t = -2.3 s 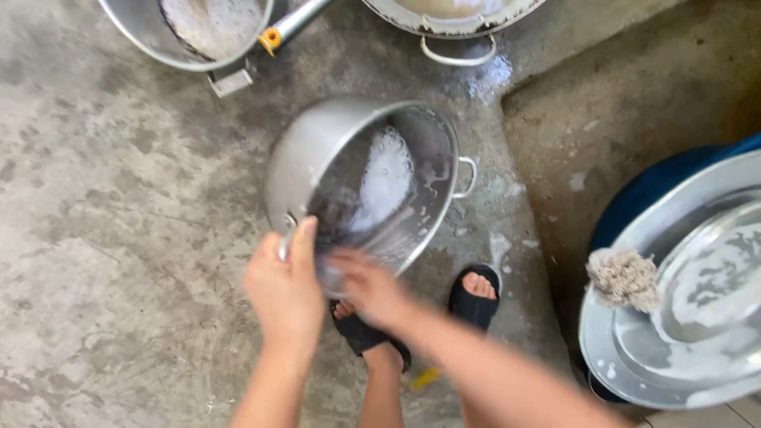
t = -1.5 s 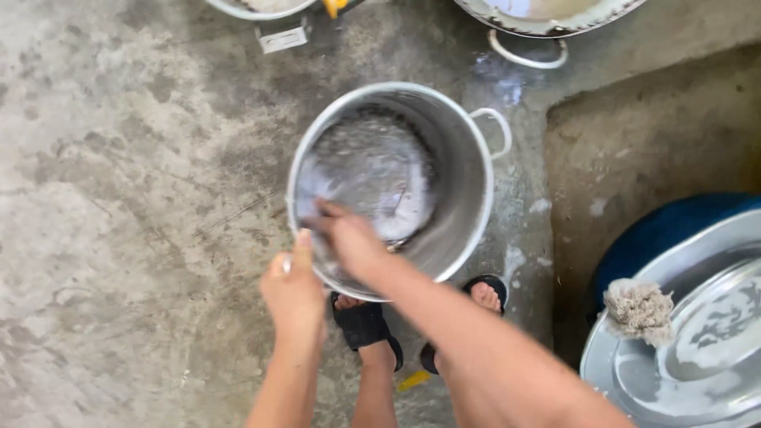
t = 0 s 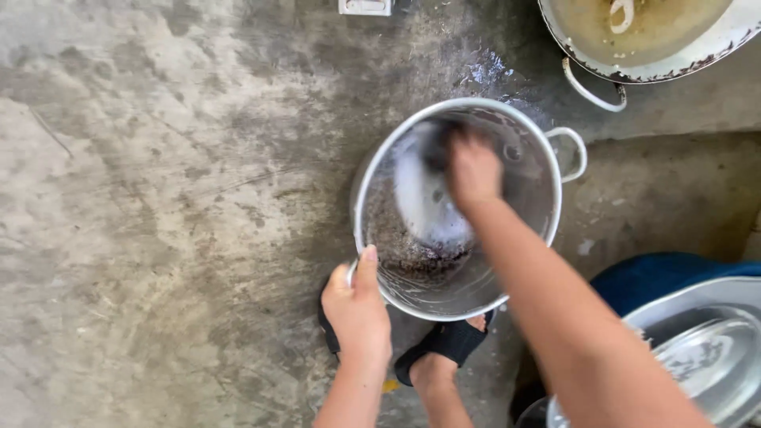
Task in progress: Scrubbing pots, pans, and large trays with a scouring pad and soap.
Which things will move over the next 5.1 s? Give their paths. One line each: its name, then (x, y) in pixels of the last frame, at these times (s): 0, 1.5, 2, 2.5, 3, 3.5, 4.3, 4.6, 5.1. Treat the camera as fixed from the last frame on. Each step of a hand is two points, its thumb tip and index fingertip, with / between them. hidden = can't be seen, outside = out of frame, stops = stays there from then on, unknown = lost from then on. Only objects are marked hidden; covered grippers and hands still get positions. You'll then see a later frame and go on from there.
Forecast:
large aluminum pot with two handles: (455, 209) (452, 203) (450, 212) (464, 224) (456, 229) (446, 226) (408, 210) (392, 178) (374, 174)
gray steel scouring pad: (445, 145) (380, 220) (460, 154) (457, 153) (429, 180) (429, 205) (428, 251) (403, 253) (352, 259)
left hand: (370, 252)/(378, 277) (366, 245)/(368, 281) (373, 255)/(366, 296) (386, 251)/(379, 290) (391, 261)/(377, 300) (375, 254)/(364, 294) (336, 183)/(325, 216) (312, 272)/(342, 263) (312, 252)/(320, 259)
right hand: (457, 154)/(454, 139) (391, 255)/(370, 231) (448, 184)/(448, 163) (458, 167)/(459, 137) (437, 186)/(435, 176) (375, 284)/(365, 262) (442, 268)/(419, 248) (350, 280)/(341, 245) (345, 268)/(340, 258)

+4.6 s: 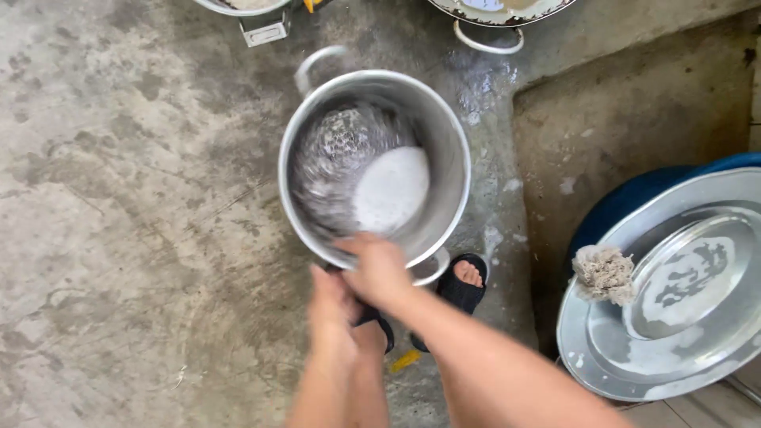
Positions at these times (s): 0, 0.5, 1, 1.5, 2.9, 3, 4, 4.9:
large aluminum pot with two handles: (375, 172) (351, 171) (363, 190) (371, 185) (531, 287) (589, 301) outside outside
gray steel scouring pad: (398, 241) (346, 251) (421, 184) hidden (535, 295) (556, 313) hidden hidden
left hand: (314, 268)/(342, 258) (306, 248)/(315, 253) (291, 221)/(284, 254) (324, 215)/(307, 252) (417, 311)/(418, 361) (459, 319)/(461, 374) outside outside
right hand: (350, 271)/(337, 241) (340, 259)/(336, 251) (421, 193)/(409, 181) (322, 252)/(338, 218) (546, 305)/(533, 256) (568, 313)/(554, 275) (626, 410)/(620, 394) (645, 403)/(641, 380)

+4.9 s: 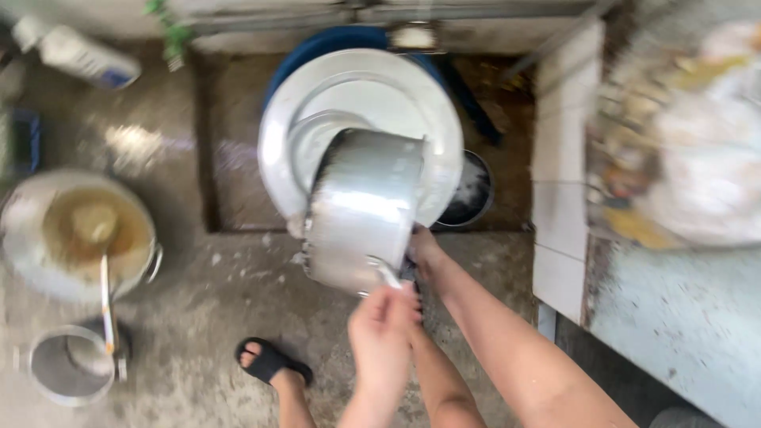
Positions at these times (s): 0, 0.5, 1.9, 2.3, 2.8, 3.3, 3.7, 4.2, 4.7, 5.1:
large aluminum pot with two handles: (365, 214) (152, 424) outside outside outside stops
gray steel scouring pad: hidden (262, 311) outside (168, 421) (234, 357) (417, 248) (435, 226) (378, 195) (268, 265) (86, 390)
small aluminum pot: (74, 365) (74, 365) outside outside outside stops
round aluminum pot lid: (323, 149) (323, 149) (323, 149) (323, 149) (323, 149) (323, 149) (363, 175) (367, 211) (235, 310) outside
left hand: (407, 291)/(415, 298) outside outside outside/(228, 415) (252, 382)/(263, 370) (312, 267)/(315, 264) (334, 201)/(332, 201) (355, 251)/(358, 246) (264, 364)/(267, 350) outside
right hand: (401, 239)/(402, 220) (248, 301)/(236, 302) outside outside (232, 367)/(232, 358) (401, 224)/(404, 219) (418, 200)/(423, 200) (381, 222)/(377, 195) (279, 278)/(262, 258) (111, 393)/(70, 390)

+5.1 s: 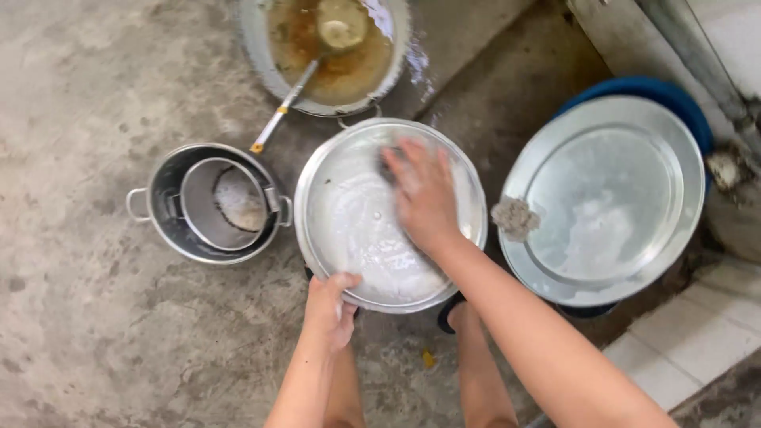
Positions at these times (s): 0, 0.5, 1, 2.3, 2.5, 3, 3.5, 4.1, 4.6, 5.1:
gray steel scouring pad: (391, 164) (235, 189) (259, 225) (533, 360) (554, 376) (545, 328) (503, 344) (520, 358) outside outside
round aluminum pot lid: (390, 215) (150, 276) (177, 226) (161, 215) stops
black frying pan: (587, 309) (587, 309) (587, 309) (587, 309) (587, 309) (587, 309) (557, 309) (555, 314) (617, 378) outside
left hand: (354, 280)/(355, 259) (220, 312)/(234, 299) (244, 261)/(253, 257) (476, 331)/(478, 324) (509, 347)/(507, 340) (502, 320)/(490, 297) (500, 303)/(497, 280) (498, 329)/(484, 321) (559, 399)/(544, 375) outside
right hand: (400, 186)/(387, 152) (251, 195)/(216, 171) (260, 234)/(254, 209) (548, 351)/(540, 335) (569, 371)/(559, 359) (558, 320)/(546, 313) (511, 337)/(505, 333) (528, 352)/(525, 344) outside/(625, 420) outside

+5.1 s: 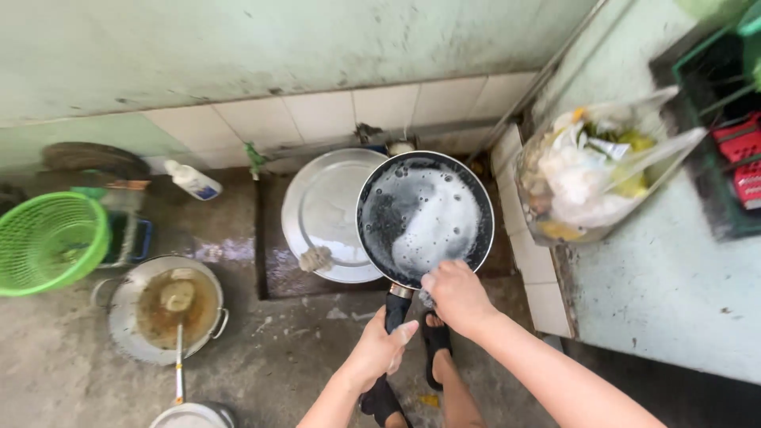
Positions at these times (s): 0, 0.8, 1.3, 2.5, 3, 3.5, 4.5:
gray steel scouring pad: (427, 292) (235, 365) outside (416, 385) (529, 314) (546, 322) (427, 357)
black frying pan: (426, 220) (278, 322) (284, 329) (454, 331) (461, 276) (478, 244) (455, 287)
left hand: (416, 323)/(409, 315) outside outside outside (467, 369)/(458, 372) (474, 323)/(461, 319) (458, 407)/(457, 408)
right hand: (436, 300)/(432, 286) (237, 411)/(216, 357) outside (426, 388)/(426, 374) (536, 309)/(547, 309) (552, 321)/(561, 319) (433, 364)/(427, 345)

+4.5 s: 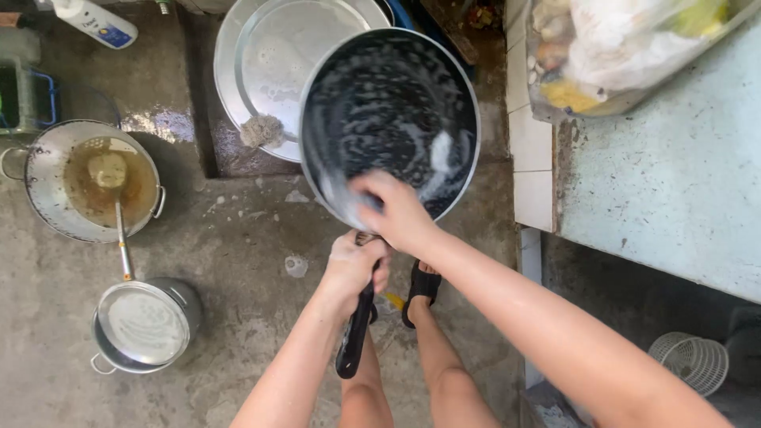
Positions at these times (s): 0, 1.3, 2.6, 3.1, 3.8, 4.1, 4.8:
gray steel scouring pad: (354, 202) (348, 232) (336, 217) (340, 220) (356, 241) (300, 135) (364, 143)
black frying pan: (389, 128) (362, 181) (387, 173) (378, 169) (365, 168) (360, 167) (346, 192)
left hand: (390, 249)/(388, 250) (347, 275)/(344, 275) (359, 283)/(356, 285) (357, 273)/(356, 278) (354, 272)/(353, 274) (355, 278)/(353, 276) (340, 295)/(342, 293)
right hand: (361, 208)/(355, 190) (346, 248)/(339, 232) (341, 229)/(335, 218) (339, 231)/(334, 222) (366, 245)/(363, 231) (306, 138)/(306, 119) (374, 157)/(380, 136)

